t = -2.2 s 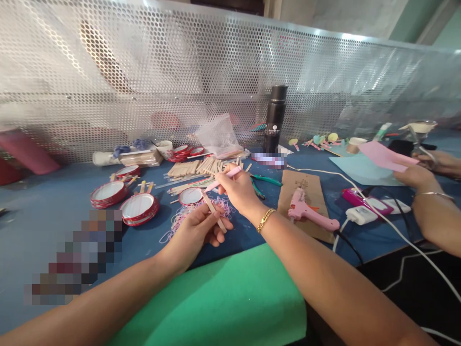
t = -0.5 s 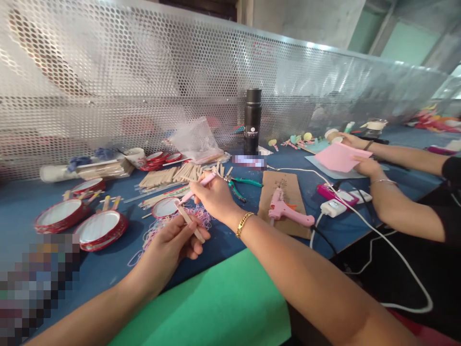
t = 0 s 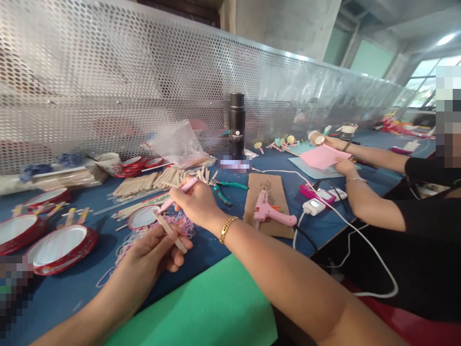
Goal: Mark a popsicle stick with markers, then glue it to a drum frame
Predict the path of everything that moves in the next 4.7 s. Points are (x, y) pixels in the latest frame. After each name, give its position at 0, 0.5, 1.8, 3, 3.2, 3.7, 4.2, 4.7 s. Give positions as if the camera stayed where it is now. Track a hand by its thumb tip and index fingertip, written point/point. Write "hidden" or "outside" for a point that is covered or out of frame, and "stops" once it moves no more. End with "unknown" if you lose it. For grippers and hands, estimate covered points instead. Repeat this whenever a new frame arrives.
left hand: (182, 231)/(187, 241) (183, 232)/(186, 242) (183, 233)/(187, 242) (182, 233)/(183, 242) (182, 232)/(184, 241) (183, 232)/(183, 231) stops

